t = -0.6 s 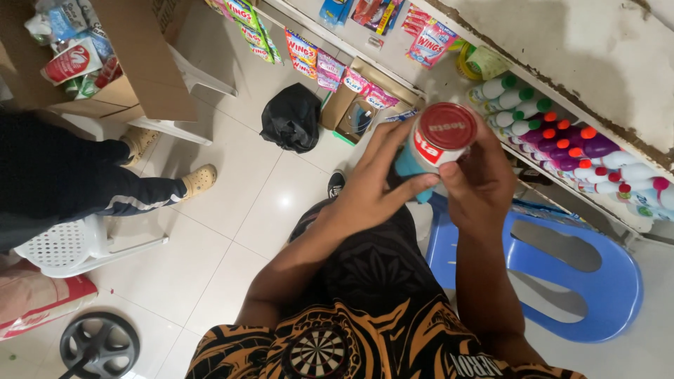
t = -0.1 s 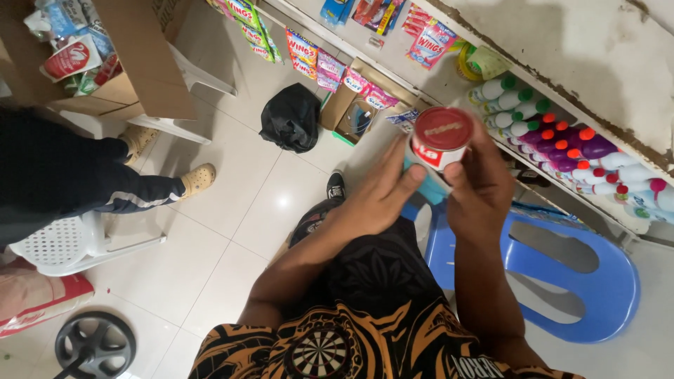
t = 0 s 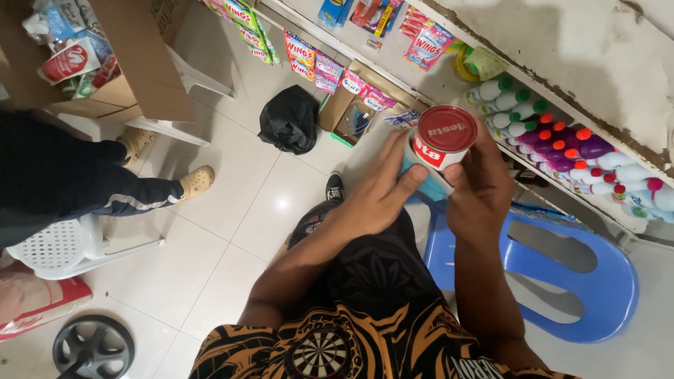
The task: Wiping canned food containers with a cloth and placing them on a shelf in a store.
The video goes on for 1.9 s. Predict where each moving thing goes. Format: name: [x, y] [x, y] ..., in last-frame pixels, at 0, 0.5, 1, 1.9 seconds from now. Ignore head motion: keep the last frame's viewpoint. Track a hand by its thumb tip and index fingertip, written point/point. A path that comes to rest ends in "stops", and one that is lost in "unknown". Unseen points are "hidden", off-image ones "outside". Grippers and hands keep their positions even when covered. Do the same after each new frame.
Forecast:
red and white Fiesta can: [442, 140] [448, 135] [450, 132] [442, 111]
left hand: [420, 170]/[422, 127] [417, 166]/[423, 122] [418, 156]/[427, 122] [411, 153]/[420, 115]
right hand: [444, 166]/[474, 118] [467, 162]/[482, 115] [442, 167]/[475, 113] [434, 148]/[467, 103]

